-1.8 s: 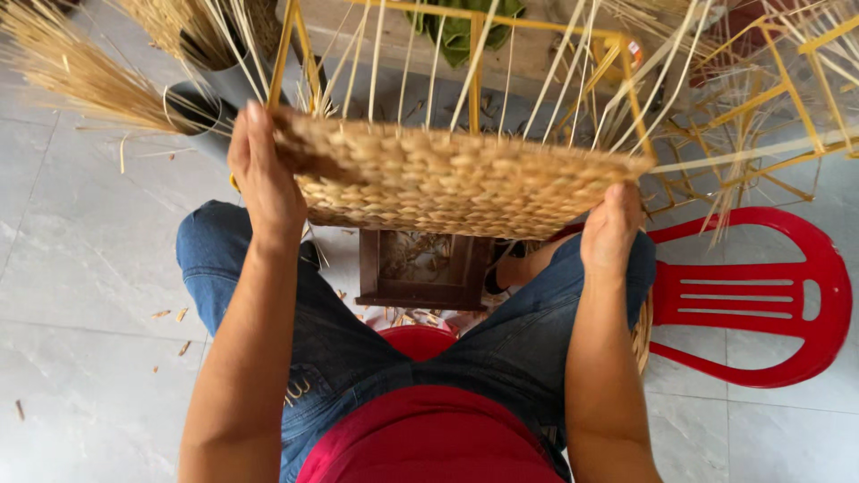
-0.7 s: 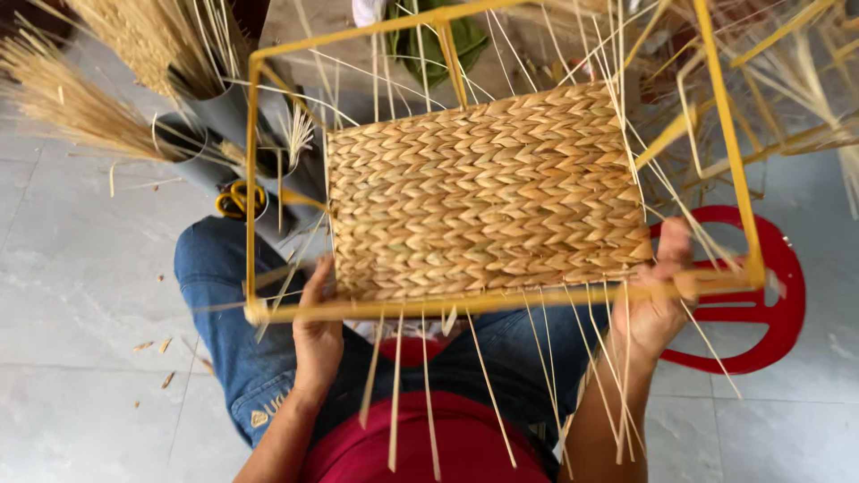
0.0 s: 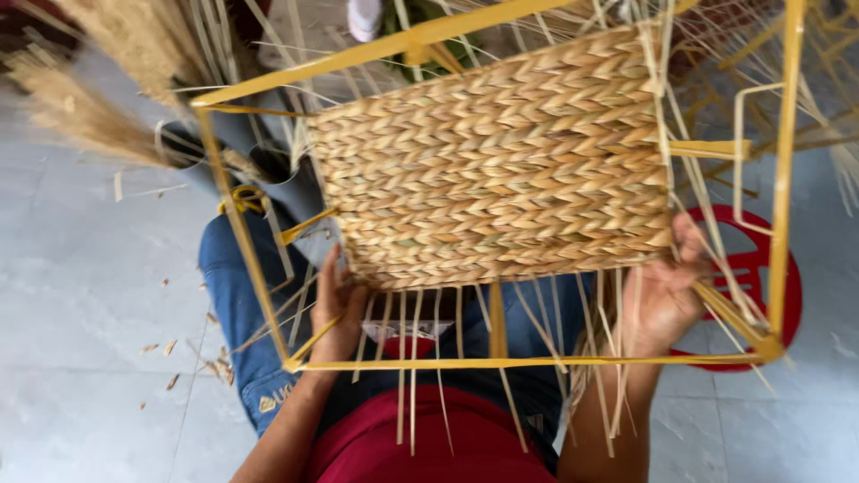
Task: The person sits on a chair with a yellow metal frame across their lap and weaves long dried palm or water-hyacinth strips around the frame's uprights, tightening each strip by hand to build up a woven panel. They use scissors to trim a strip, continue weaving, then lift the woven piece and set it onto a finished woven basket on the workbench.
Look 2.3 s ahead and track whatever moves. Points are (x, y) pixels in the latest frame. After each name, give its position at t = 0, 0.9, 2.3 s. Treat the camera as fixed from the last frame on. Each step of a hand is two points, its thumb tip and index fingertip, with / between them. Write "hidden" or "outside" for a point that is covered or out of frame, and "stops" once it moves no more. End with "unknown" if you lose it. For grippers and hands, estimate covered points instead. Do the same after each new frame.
yellow metal frame with woven panel: (490, 168) (471, 172) (206, 194)
left hand: (365, 286)/(336, 241) (273, 390)/(355, 295) outside/(107, 339)
right hand: (665, 272)/(680, 285) (615, 220)/(610, 202) (443, 366)/(411, 330)

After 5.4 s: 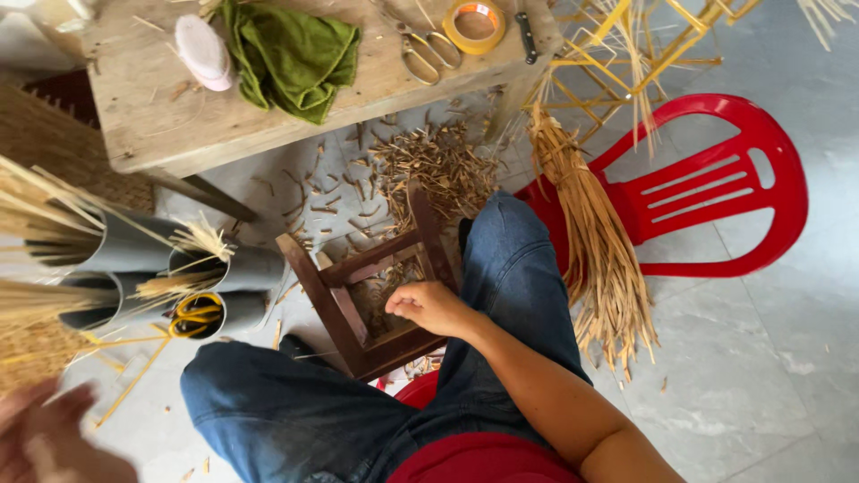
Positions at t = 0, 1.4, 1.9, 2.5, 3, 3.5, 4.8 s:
grey tube holder with sticks: (161, 268) (113, 255) (74, 278) (62, 281) (82, 282) (112, 292) (83, 287)
finished woven basket: (54, 148) (54, 148) (54, 148) (54, 148) (54, 148) outside (6, 133)
left hand: (55, 394)/(52, 384) (59, 220)/(103, 223) (33, 266)/(30, 268) (8, 260)/(20, 274) (35, 266)/(58, 289) (84, 282)/(96, 296) (46, 264)/(37, 299)
right hand: (390, 308)/(384, 307) (362, 275)/(357, 280) (344, 271)/(338, 276) (224, 173)/(214, 176) outside outside outside

